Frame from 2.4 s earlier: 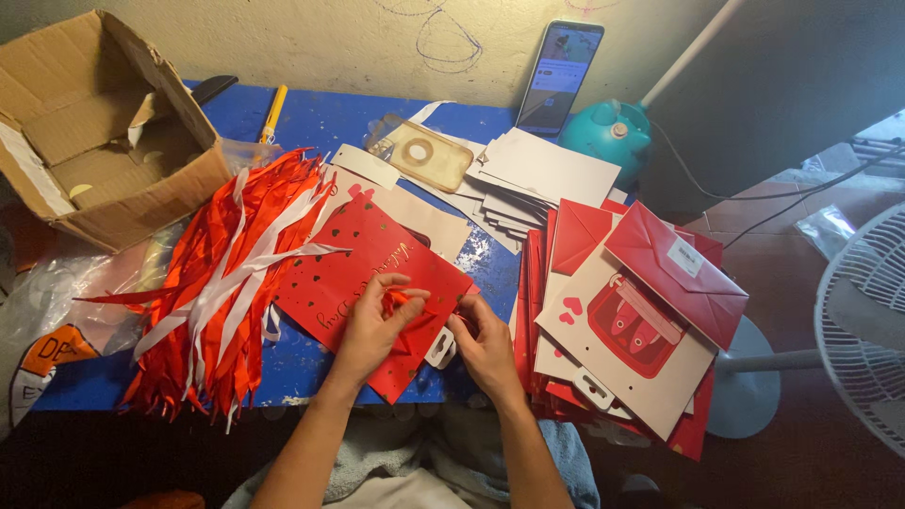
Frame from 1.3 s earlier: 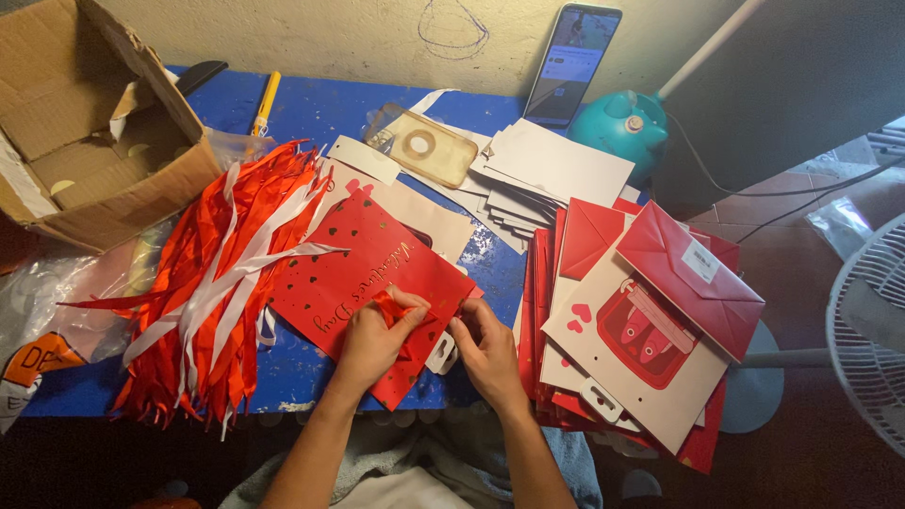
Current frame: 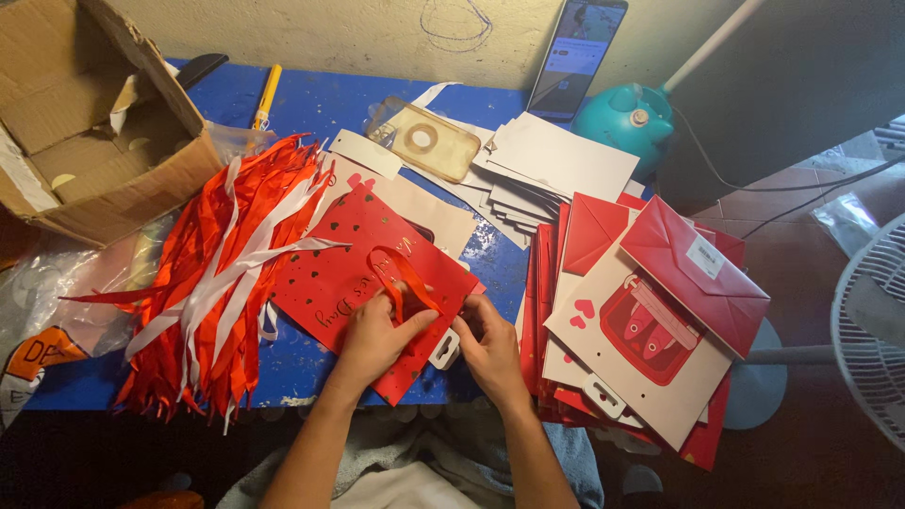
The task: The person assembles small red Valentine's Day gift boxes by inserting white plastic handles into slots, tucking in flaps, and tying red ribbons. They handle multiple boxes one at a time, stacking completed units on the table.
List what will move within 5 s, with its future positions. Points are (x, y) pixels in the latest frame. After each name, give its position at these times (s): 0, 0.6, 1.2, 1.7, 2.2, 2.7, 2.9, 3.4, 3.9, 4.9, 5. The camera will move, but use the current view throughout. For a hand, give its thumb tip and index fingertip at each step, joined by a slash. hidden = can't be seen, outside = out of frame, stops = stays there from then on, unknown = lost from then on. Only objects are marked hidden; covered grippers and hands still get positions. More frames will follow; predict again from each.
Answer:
red Valentine's Day gift bag: (372, 290) (370, 287) (373, 288) (378, 285) (373, 261) (378, 256) stops
red satin ribbon: (397, 276) (392, 284) (390, 290) (361, 291) (342, 270) (351, 261) (356, 260) (356, 258) (357, 257) (369, 256) (370, 254)
left hand: (431, 313)/(421, 303) (430, 310)/(428, 305) (417, 297)/(424, 301) (364, 335)/(357, 322) (425, 328)/(418, 314) (416, 312)/(414, 294) (420, 318)/(415, 294) (429, 333)/(415, 294) (430, 343)/(419, 290) (424, 333)/(419, 302) (424, 333)/(419, 300)
right hand: (454, 317)/(454, 304) (449, 317)/(453, 297) (448, 313)/(454, 297) (453, 311)/(479, 272) (451, 307)/(447, 295) (433, 322)/(427, 305) (437, 320)/(430, 310) (438, 318)/(436, 305) stops

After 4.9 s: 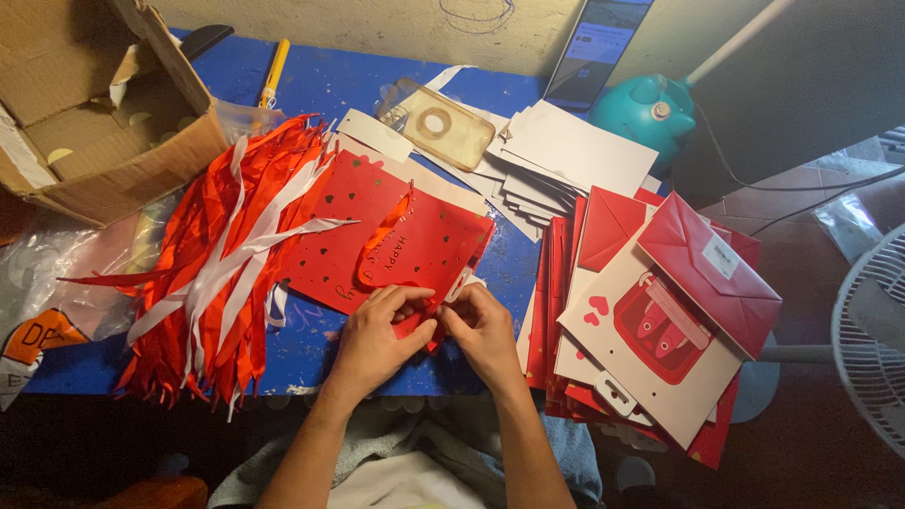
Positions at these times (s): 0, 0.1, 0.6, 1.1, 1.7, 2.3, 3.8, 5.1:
red satin ribbon: (379, 245) (380, 243) (394, 239) (427, 243) (427, 244) (431, 273) (433, 306) (446, 327)

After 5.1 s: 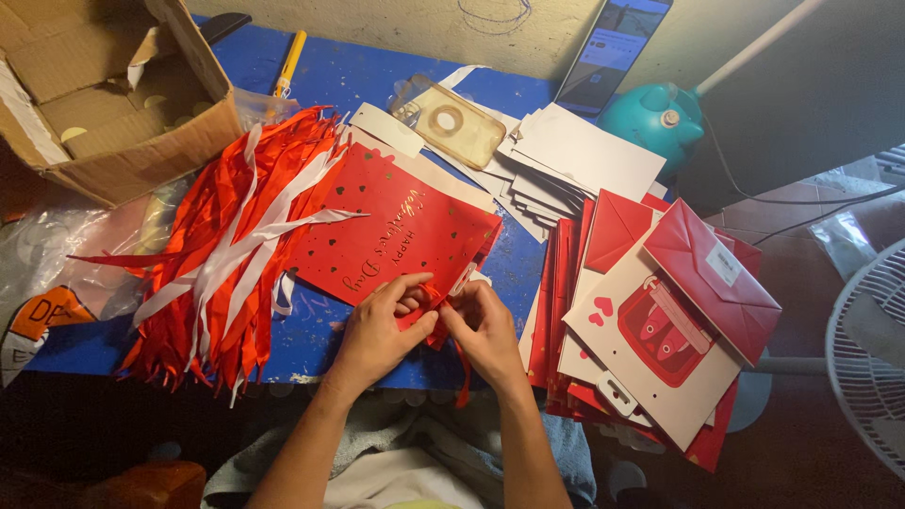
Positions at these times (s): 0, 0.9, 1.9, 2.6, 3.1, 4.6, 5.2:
red Valentine's Day gift bag: (397, 238) (398, 238) (397, 238) (398, 239) (396, 238) (391, 242) (419, 230)
red satin ribbon: (448, 325) (453, 360) (457, 368) (456, 367) (464, 363) hidden hidden
left hand: (434, 318)/(428, 276) (434, 301)/(432, 277) (431, 300)/(432, 290) (432, 292)/(426, 291) (433, 288)/(429, 281) (437, 341)/(427, 292) (425, 335)/(416, 303)
right hand: (446, 310)/(455, 304) (451, 306)/(449, 288) (458, 304)/(447, 291) (457, 303)/(444, 290) (475, 303)/(461, 296) (492, 287)/(508, 258) (488, 311)/(487, 276)

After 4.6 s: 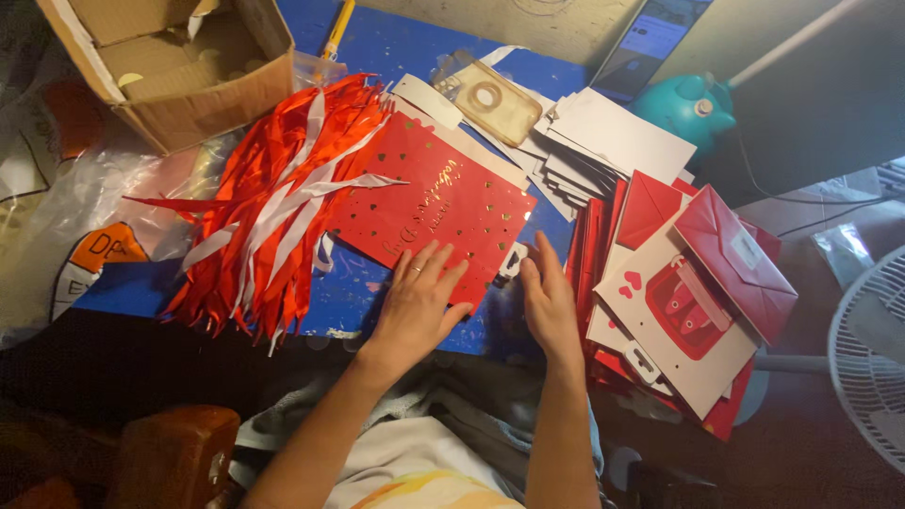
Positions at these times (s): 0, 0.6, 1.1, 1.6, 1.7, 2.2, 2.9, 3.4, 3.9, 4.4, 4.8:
red Valentine's Day gift bag: (431, 209) (469, 193) (437, 222) (432, 217) (434, 217) (438, 226) stops
red satin ribbon: hidden hidden (494, 270) hidden hidden hidden hidden hidden hidden (481, 254) (488, 248)
left hand: (469, 308)/(463, 261) (468, 295)/(463, 262) (453, 274)/(457, 261) (501, 261)/(490, 258) (501, 259)/(490, 258) (496, 260)/(490, 260) (492, 259)/(489, 262) (491, 259)/(492, 258) (485, 256)/(487, 258) (469, 245)/(472, 246) (497, 251)/(490, 247)
right hand: (525, 260)/(540, 234) (528, 277)/(527, 245) (512, 293)/(522, 247) (510, 290)/(529, 247) (513, 287)/(533, 247) (525, 269)/(534, 247) (498, 264)/(493, 252) (506, 260)/(499, 261) (509, 260)/(501, 264) (517, 259)/(512, 256) (514, 259)/(504, 255)

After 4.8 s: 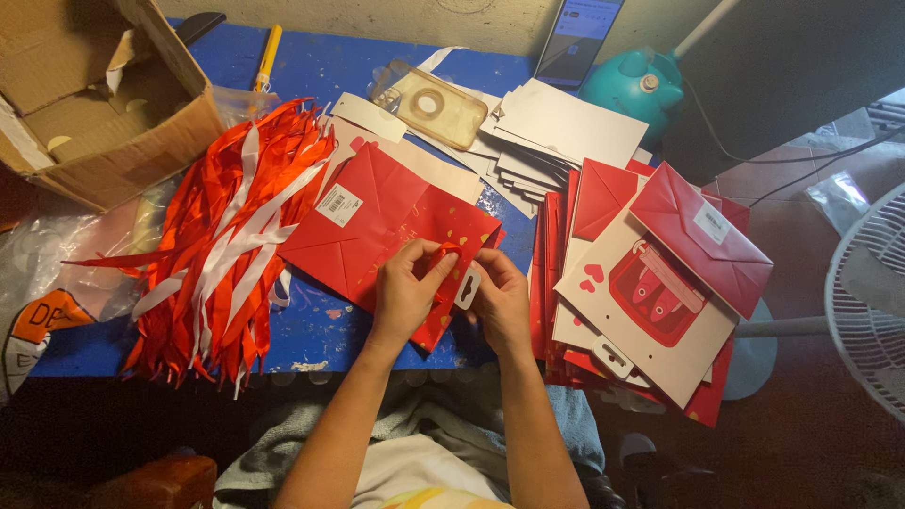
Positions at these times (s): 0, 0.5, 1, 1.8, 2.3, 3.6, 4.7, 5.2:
red satin ribbon: (444, 253) (437, 254) (425, 254) (422, 251) (422, 250) (437, 256) (441, 262) (441, 263)
left hand: (453, 255)/(447, 252) (452, 253)/(447, 252) (446, 253)/(436, 232) (451, 254)/(444, 253) stops

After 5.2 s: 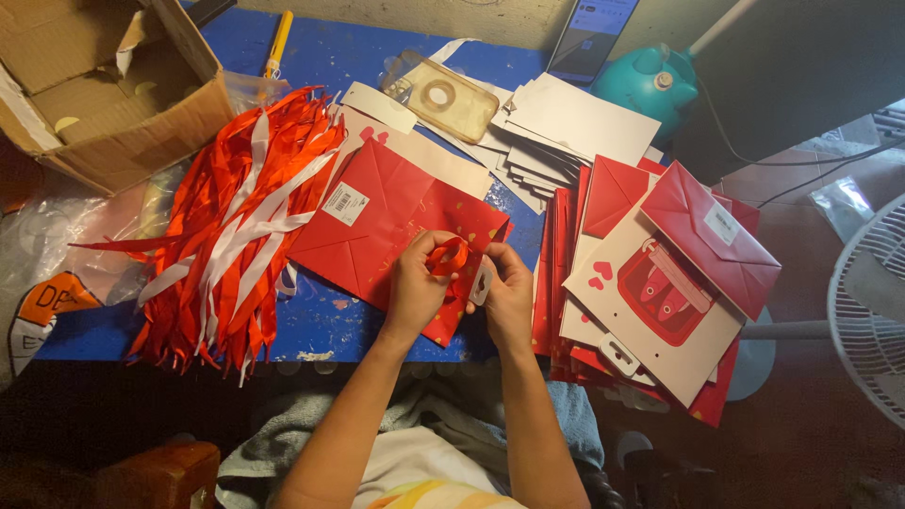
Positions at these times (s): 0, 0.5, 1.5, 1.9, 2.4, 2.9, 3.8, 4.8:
red Valentine's Day gift bag: (397, 238) (402, 237) (388, 222) stops
red satin ribbon: (448, 257) (411, 266) (334, 229) (334, 230) (335, 232) (337, 233) (343, 237) (356, 239)
left hand: (453, 266)/(457, 245) (405, 240)/(376, 210) (448, 272)/(444, 261) (446, 267)/(443, 259) (459, 277)/(447, 258) (464, 285)/(446, 259) (457, 277)/(445, 269) (455, 279)/(446, 269)
right hand: (481, 253)/(473, 252) (477, 256)/(478, 242) (461, 276)/(456, 258) (463, 276)/(457, 265) (468, 267)/(462, 259) (463, 264)/(457, 248) (463, 267)/(460, 263) (475, 258)/(470, 259)

